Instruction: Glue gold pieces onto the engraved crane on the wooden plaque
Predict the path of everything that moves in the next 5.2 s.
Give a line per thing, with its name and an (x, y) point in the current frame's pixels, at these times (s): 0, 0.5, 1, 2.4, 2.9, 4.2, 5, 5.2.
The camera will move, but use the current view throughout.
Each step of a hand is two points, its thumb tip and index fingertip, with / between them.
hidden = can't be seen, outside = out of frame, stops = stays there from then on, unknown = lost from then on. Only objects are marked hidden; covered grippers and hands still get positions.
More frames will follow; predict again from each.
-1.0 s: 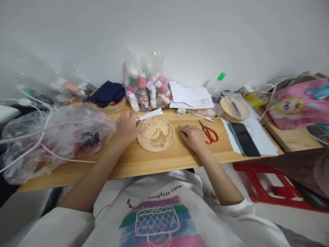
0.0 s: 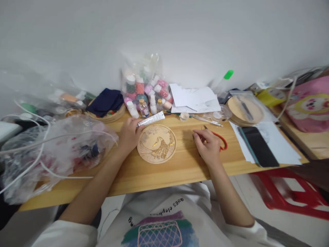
white glue tube: (152, 119) (194, 148) (197, 150) (192, 142) (190, 145) stops
round wooden crane plaque: (156, 143) (156, 143) (157, 144) (157, 156) stops
left hand: (142, 124)/(143, 122) (177, 149)/(180, 140) (144, 133)/(144, 132) (163, 126)/(159, 133) stops
right hand: (195, 134)/(191, 133) (190, 135)/(176, 135) (211, 141)/(189, 142) (184, 138)/(184, 140) (180, 141)/(180, 144) (179, 140)/(179, 143) stops

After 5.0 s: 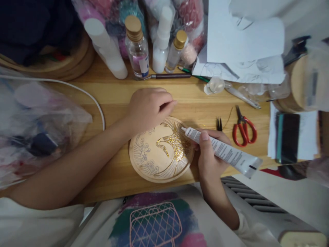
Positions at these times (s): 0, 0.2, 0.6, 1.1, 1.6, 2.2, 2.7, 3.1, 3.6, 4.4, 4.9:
white glue tube: (222, 150) (222, 151) (222, 151) (223, 149) (223, 149) (225, 148) (225, 128) (225, 129) (226, 129) (228, 123) (249, 122)
left hand: (174, 102)/(166, 111) (175, 102)/(166, 111) (175, 102)/(166, 111) (175, 102)/(166, 111) (175, 102)/(165, 111) (175, 103)/(166, 111) (175, 102)/(167, 111) (175, 101)/(166, 112) (175, 102)/(165, 112) (172, 97)/(173, 100) (166, 102)/(165, 93)
right hand: (200, 133)/(196, 134) (199, 134)/(195, 135) (198, 134)/(195, 135) (200, 132)/(197, 134) (202, 132)/(198, 133) (205, 131)/(201, 135) (200, 120)/(201, 125) (199, 122)/(200, 127) (198, 122)/(199, 126) (211, 114)/(208, 123) (259, 111)/(238, 115)

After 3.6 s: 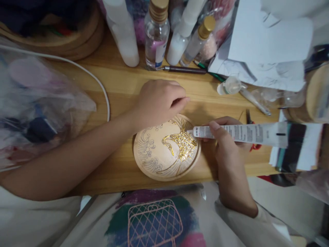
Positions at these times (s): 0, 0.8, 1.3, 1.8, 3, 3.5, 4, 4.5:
white glue tube: (238, 133) (242, 127) (266, 129) outside hidden hidden hidden (206, 95)
left hand: (186, 99)/(174, 109) (185, 93)/(185, 96) (177, 98)/(180, 87) unknown
right hand: (209, 123)/(208, 127) (225, 116)/(220, 125) (282, 118)/(256, 120) unknown

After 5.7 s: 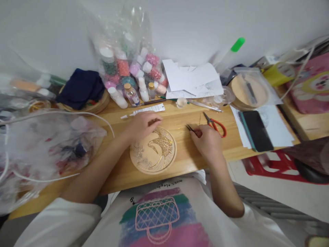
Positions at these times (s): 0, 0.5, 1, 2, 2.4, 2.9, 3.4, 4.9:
black tweezers: (193, 131) (188, 138) (184, 142) (190, 131) (191, 130) (194, 133) (190, 135) (187, 153)
left hand: (160, 122)/(162, 123) (169, 119)/(167, 118) (166, 121)/(165, 119) (162, 115)/(165, 112) (162, 113)/(164, 112) (150, 105)/(158, 105) (154, 109)/(163, 110) (157, 110)/(163, 111)
right hand: (193, 132)/(193, 134) (187, 142)/(188, 138) (181, 143)/(181, 142) (188, 132)/(184, 127) (189, 131)/(188, 125) (183, 135)/(180, 126) (183, 133)/(184, 127) (183, 151)/(179, 143)

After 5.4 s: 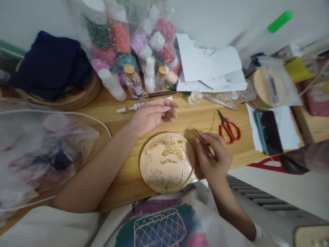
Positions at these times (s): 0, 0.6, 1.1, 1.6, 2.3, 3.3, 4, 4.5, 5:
black tweezers: (206, 145) (202, 140) (204, 141) (209, 135) (210, 130) (216, 137) (207, 137) (207, 138) (205, 145)
short gold wire piece: (191, 127) (191, 127) (191, 127) (191, 127) (191, 127) (191, 127) (190, 128) (190, 128) (182, 134)
right hand: (196, 141)/(196, 135) (193, 135)/(191, 131) (194, 135)/(193, 132) (197, 133)/(195, 129) (199, 134)/(196, 130) (201, 135)/(201, 135) (195, 132)/(193, 133) (195, 131)/(192, 134) (190, 138)/(189, 141)

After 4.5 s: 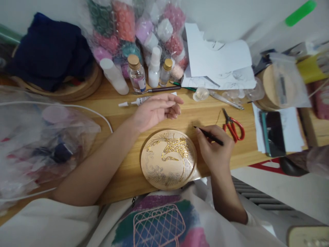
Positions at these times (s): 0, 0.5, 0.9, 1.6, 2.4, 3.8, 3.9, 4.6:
black tweezers: (210, 137) (209, 144) (190, 148) (188, 150) (188, 150) (219, 112) (202, 106) (190, 114)
short gold wire piece: (193, 126) (187, 131) (171, 135) (169, 136) (169, 136) hidden hidden hidden
left hand: (178, 104)/(181, 104) (178, 103)/(182, 103) (178, 103)/(182, 103) (177, 101)/(183, 103) (177, 102)/(183, 104) (166, 131)/(167, 124) (166, 146)/(165, 132) (168, 156)/(169, 139)
right hand: (198, 129)/(195, 132) (193, 136)/(192, 139) (177, 141)/(175, 144) (175, 143)/(174, 145) (175, 143)/(174, 145) (195, 109)/(197, 114) (183, 107)/(187, 112) (175, 115)/(177, 118)

